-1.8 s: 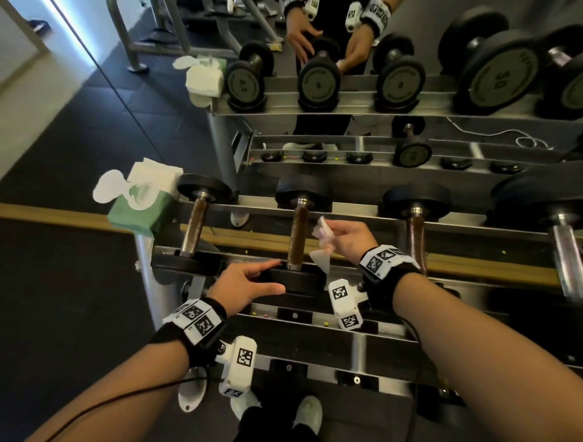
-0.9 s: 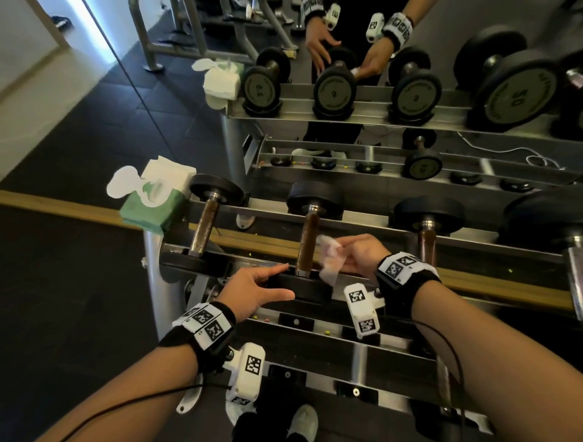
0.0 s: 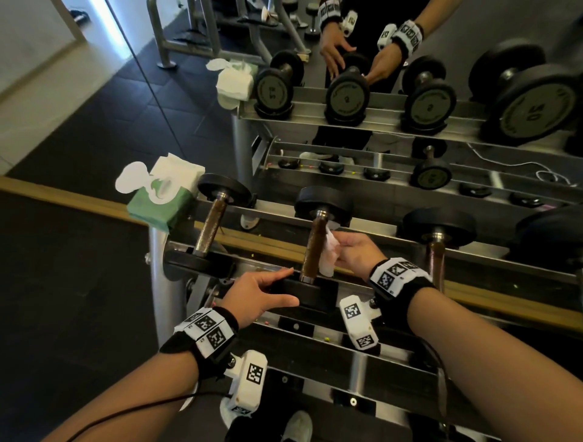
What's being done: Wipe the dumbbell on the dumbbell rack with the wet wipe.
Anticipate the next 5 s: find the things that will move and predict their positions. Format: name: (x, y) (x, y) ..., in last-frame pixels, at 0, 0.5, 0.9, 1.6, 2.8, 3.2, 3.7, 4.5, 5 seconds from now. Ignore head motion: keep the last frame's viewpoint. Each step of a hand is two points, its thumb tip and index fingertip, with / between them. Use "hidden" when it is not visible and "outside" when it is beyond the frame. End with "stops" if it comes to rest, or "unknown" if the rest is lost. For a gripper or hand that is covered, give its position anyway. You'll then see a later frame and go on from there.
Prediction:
white wet wipe: (330, 251) (332, 265) (326, 233) (324, 250) (319, 272) (440, 256) (487, 279) (427, 262) (428, 295)
left hand: (295, 303)/(294, 268) (294, 303)/(294, 269) (295, 304)/(294, 271) (301, 304)/(297, 278) (294, 291)/(285, 266) (356, 273)/(352, 249) (455, 333)/(431, 300) (448, 332)/(433, 308) (449, 332)/(433, 308)
right hand: (330, 249)/(316, 244) (336, 265)/(322, 259) (321, 236)/(317, 230) (321, 251)/(313, 242) (343, 275)/(326, 272) (444, 246)/(420, 235) (497, 274)/(483, 267) (445, 270)/(423, 259) (447, 293)/(424, 293)

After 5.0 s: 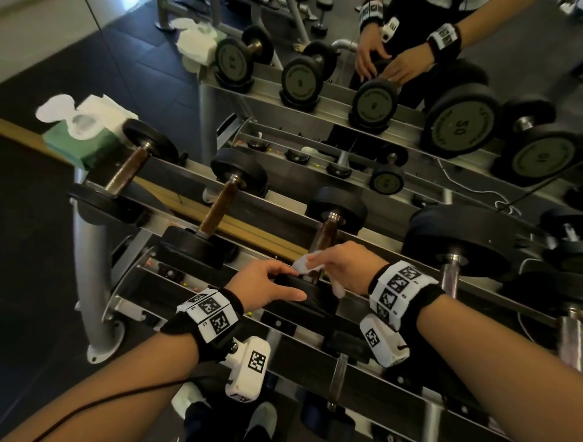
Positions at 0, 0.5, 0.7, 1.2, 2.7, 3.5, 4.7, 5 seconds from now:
white wet wipe: (307, 266) (320, 233) (314, 248) (318, 220) (322, 271) (336, 267) (342, 240) (338, 240)
left hand: (303, 294)/(301, 274) (300, 297)/(287, 267) (301, 296)/(289, 268) (300, 294)/(291, 269) (302, 296)/(291, 266) (325, 300)/(294, 268) (326, 299)/(300, 273) (325, 301)/(293, 268)
right hand: (323, 266)/(305, 264) (330, 242)/(317, 234) (326, 253)/(311, 248) (333, 224)/(320, 212) (334, 277)/(322, 273) (345, 265)/(335, 264) (345, 238)/(337, 234) (333, 241)/(325, 244)

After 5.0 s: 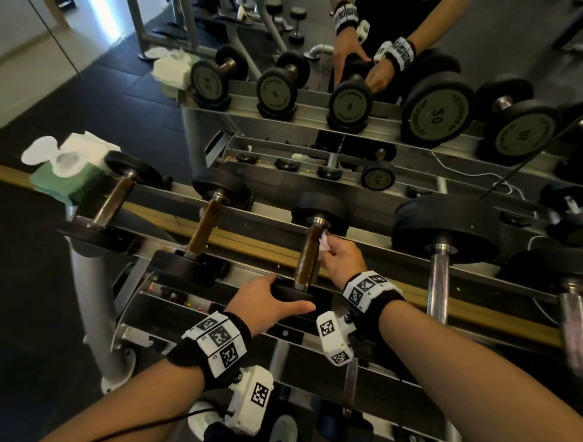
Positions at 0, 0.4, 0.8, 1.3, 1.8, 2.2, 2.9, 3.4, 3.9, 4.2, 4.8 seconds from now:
white wet wipe: (324, 243) (324, 267) (320, 258) (316, 260) (297, 235) (277, 240) (297, 239) (279, 253) (292, 240) (304, 238) (298, 244)
left hand: (314, 307)/(283, 277) (312, 304)/(284, 278) (312, 305)/(283, 279) (302, 293)/(277, 242) (293, 249)/(300, 237) (268, 245)/(274, 231) (301, 247)/(310, 238) (273, 255)/(286, 234) (285, 242)/(292, 232) (301, 247)/(308, 240) (297, 239)/(302, 224)
right hand: (319, 245)/(311, 249) (329, 269)/(318, 269) (316, 261)/(307, 263) (324, 262)/(318, 248) (306, 247)/(309, 240) (297, 283)/(302, 266) (307, 311)/(301, 286) stops

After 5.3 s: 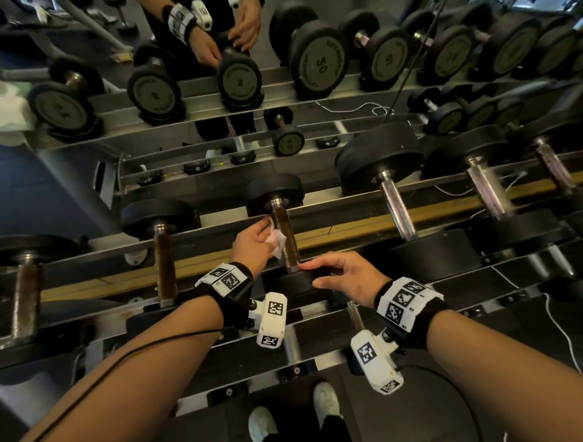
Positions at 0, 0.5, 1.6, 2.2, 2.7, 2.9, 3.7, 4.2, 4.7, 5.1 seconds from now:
white wet wipe: (275, 242) (260, 237) (273, 237) (280, 253) (331, 203) (373, 197) (386, 197) (398, 214) (395, 194) (403, 224)
left hand: (275, 243)/(268, 220) (255, 245)/(251, 221) (275, 251)/(268, 221) (271, 273)/(268, 225) (330, 207)/(327, 188) (374, 199)/(369, 183) (385, 200)/(385, 183) (391, 215)/(402, 203) (390, 198)/(399, 191) (394, 223)/(407, 220)
right hand: (314, 285)/(299, 267) (315, 284)/(300, 266) (315, 284)/(300, 266) (313, 285)/(298, 268) (406, 226)/(390, 213) (451, 233)/(445, 218) (449, 245)/(434, 229) (456, 244)/(433, 231) (451, 245)/(436, 232) (450, 245)/(435, 233)

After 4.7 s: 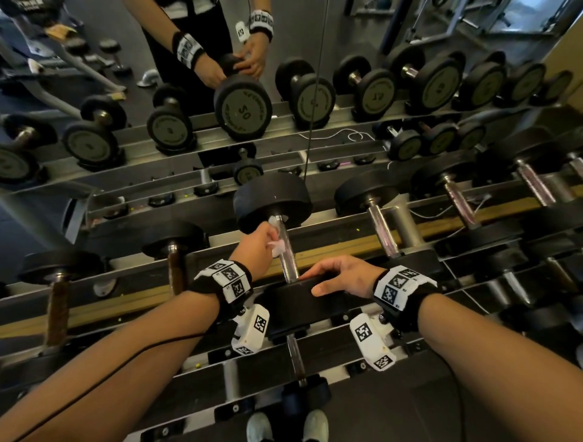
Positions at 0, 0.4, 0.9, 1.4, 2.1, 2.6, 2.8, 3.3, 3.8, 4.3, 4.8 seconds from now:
white wet wipe: (276, 241) (279, 271) (281, 233) (282, 268) (278, 279) (265, 267) (260, 258) (283, 249) (299, 233) (304, 234) (274, 237)
left hand: (272, 244)/(278, 238) (273, 269)/(278, 268) (274, 240)/(284, 239) (272, 277)/(282, 276) (269, 285)/(281, 271) (248, 269)/(258, 255) (246, 262)/(256, 243) (278, 250)/(270, 236) (288, 229)/(284, 228) (292, 274)/(270, 267) (303, 288)/(264, 277)
right hand: (312, 294)/(302, 280) (311, 294)/(301, 281) (311, 294)/(302, 280) (313, 293)/(302, 281) (310, 293)/(300, 280) (307, 289)/(303, 281) (293, 258)/(290, 235) (295, 236)/(295, 235) (304, 249)/(295, 233) (300, 231)/(302, 235) (278, 231)/(277, 234)

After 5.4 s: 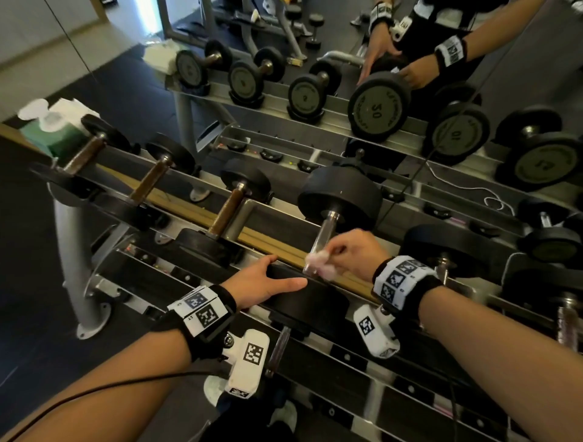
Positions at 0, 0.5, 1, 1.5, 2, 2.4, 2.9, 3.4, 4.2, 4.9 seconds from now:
white wet wipe: (320, 264) (321, 266) (338, 243) (327, 270) (337, 239) (329, 267) (329, 259) (336, 242) (328, 267) (334, 245)
right hand: (319, 261)/(321, 263) (320, 274)/(325, 278) (339, 247)/(340, 244) (329, 278)/(329, 277) (339, 243)/(336, 239) (336, 267)/(333, 264) (332, 262)/(329, 260) (336, 244)/(335, 245) (326, 262)/(329, 264) (332, 250)/(340, 246)

